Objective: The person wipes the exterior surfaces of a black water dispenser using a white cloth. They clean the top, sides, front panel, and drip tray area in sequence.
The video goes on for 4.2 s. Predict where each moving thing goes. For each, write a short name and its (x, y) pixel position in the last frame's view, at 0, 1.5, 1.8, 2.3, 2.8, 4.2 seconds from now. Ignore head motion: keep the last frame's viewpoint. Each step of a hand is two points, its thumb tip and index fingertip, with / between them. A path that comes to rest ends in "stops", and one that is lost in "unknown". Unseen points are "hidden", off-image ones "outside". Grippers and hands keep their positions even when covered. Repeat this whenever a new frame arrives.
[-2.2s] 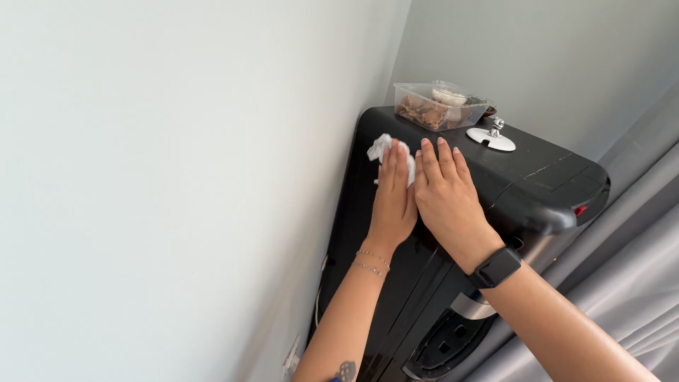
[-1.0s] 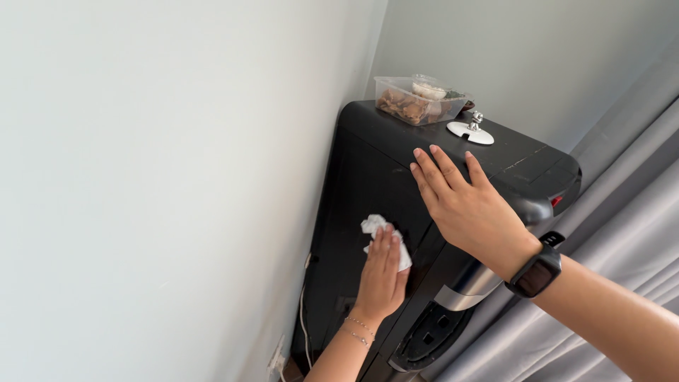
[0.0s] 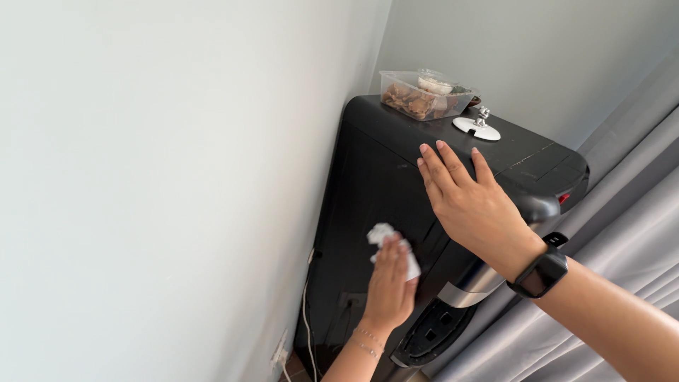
white cloth: (388, 245) (334, 222) (339, 192) (340, 207) (332, 233) (341, 259)
left hand: (414, 274)/(402, 241) (345, 225)/(330, 209) (352, 204)/(339, 182) (353, 222)/(342, 199) (345, 247)/(334, 226) (363, 272)/(330, 260)
right hand: (444, 196)/(427, 157) (405, 217)/(394, 182) (405, 219)/(392, 183) (406, 217)/(390, 179) (391, 252)/(373, 216) (353, 292)/(339, 272)

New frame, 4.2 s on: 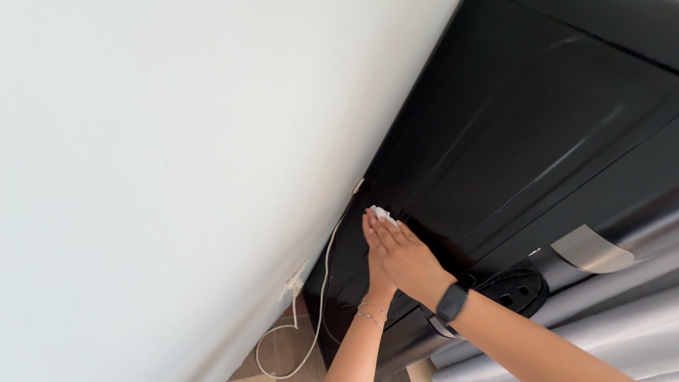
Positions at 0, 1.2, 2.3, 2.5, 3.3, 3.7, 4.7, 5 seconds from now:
white cloth: (382, 215) (429, 139) (510, 99) (448, 174) (415, 249) (415, 251) (449, 211) (430, 250)
left hand: (406, 237)/(367, 214) (401, 246)/(377, 209) (407, 253)/(384, 216) (390, 245)/(387, 217) (389, 253)/(391, 218) (388, 251)/(391, 217) (395, 253)/(393, 218) (396, 253)/(392, 219)
right hand: (387, 257)/(376, 230) (436, 180)/(440, 146) (505, 161)/(511, 115) (456, 221)/(459, 176) (430, 293)/(424, 249) (433, 288)/(426, 244) (468, 266)/(464, 220) (454, 297)/(441, 252)

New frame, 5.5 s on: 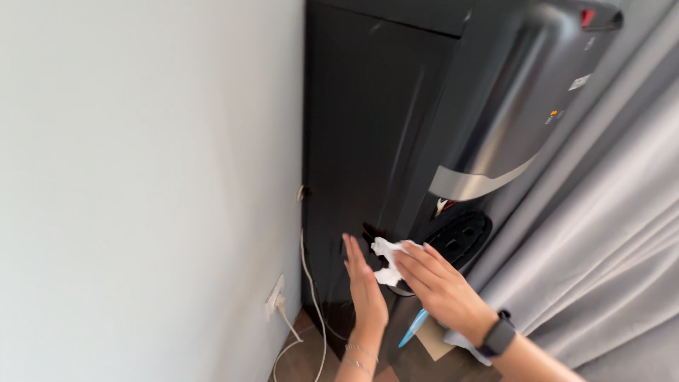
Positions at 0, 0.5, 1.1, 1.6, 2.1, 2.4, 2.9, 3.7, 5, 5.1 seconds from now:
white cloth: (388, 260) (414, 272) (403, 266) (425, 257) (447, 247) (435, 258) (455, 237) (465, 224) hidden hidden
left hand: (366, 269)/(352, 238) (416, 315)/(393, 281) (418, 330)/(404, 283) (438, 305)/(424, 262) (453, 279)/(423, 246) (449, 280)/(423, 245) (452, 269)/(437, 233) (444, 272)/(426, 236) (432, 275)/(422, 249) (432, 273)/(424, 246)
right hand: (421, 282)/(400, 258) (435, 292)/(421, 270) (413, 276)/(409, 257) (428, 277)/(421, 255) (429, 279)/(424, 247) (440, 245)/(443, 227) (423, 258)/(437, 238) (431, 238)/(448, 223) (429, 234)/(446, 216) (429, 228)/(446, 211)

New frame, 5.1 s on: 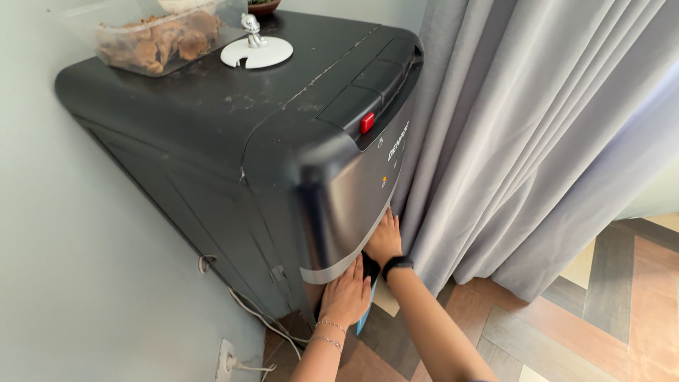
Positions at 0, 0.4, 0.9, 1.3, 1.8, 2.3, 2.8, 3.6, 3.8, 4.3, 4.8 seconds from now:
white cloth: hidden hidden hidden (391, 217) (378, 245) (374, 250) (378, 242) (384, 229) (367, 244) (379, 240) (393, 229)
left hand: (368, 279)/(357, 254) (369, 280)/(357, 257) (371, 281)/(358, 256) (375, 280)/(362, 254) (387, 271)/(361, 251) (384, 270)/(360, 251) (390, 265)/(364, 251) (386, 264)/(360, 256) stops
right hand: (358, 230)/(369, 207) (358, 241)/(368, 218) (362, 240)/(368, 219) (373, 241)/(376, 219) (378, 234)/(375, 217) (375, 241)/(373, 227) (369, 250)/(366, 234) (385, 237)/(381, 219) (373, 262)/(365, 240) (387, 249)/(375, 234) (399, 229)/(386, 219)

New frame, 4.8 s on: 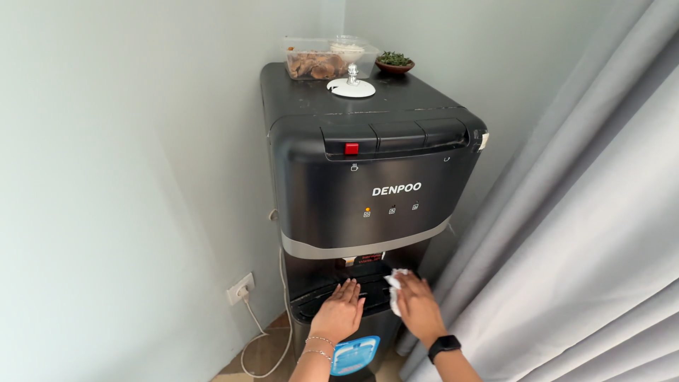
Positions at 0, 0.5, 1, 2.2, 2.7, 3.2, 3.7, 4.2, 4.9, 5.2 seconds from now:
white cloth: (396, 288) (383, 290) (391, 285) (379, 281) (373, 281) (396, 280) (384, 279) (341, 291) (345, 282) (318, 292)
left hand: (362, 301)/(355, 286) (366, 302)/(361, 289) (359, 303)/(338, 285) (350, 308)/(333, 285) (348, 309)/(332, 285) (352, 307)/(335, 284) (334, 319)/(314, 294) (334, 320)/(312, 291) (309, 330)/(296, 289) (314, 318)/(299, 289)
right hand: (399, 291)/(398, 276) (379, 301)/(386, 284) (392, 295)/(390, 278) (373, 295)/(379, 273) (371, 293)/(374, 275) (393, 289)/(397, 272) (380, 293)/(385, 276) (344, 306)/(342, 288) (337, 297)/(348, 280) (318, 318)/(316, 296)

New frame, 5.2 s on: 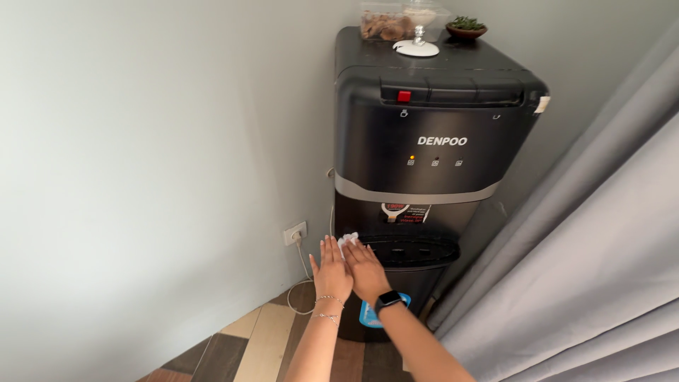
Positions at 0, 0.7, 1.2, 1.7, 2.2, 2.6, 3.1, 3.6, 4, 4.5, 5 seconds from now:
white cloth: (348, 242) (360, 215) (364, 224) (370, 222) (384, 220) (392, 218) (418, 218) (431, 219) (429, 222) (421, 227) (410, 225)
left hand: (341, 264)/(332, 237) (374, 249)/(351, 229) (384, 247)/(352, 223) (382, 248)/(351, 224) (380, 246)/(349, 223) stops
right hand: (345, 264)/(345, 245) (379, 231)/(366, 216) (380, 234)/(363, 218) (391, 227)/(376, 213) (404, 222)/(394, 211) (410, 216)/(406, 208) (424, 215)/(419, 206) (437, 216)/(434, 210) (450, 228)/(436, 211) (443, 234)/(428, 219) (433, 232)/(419, 218)

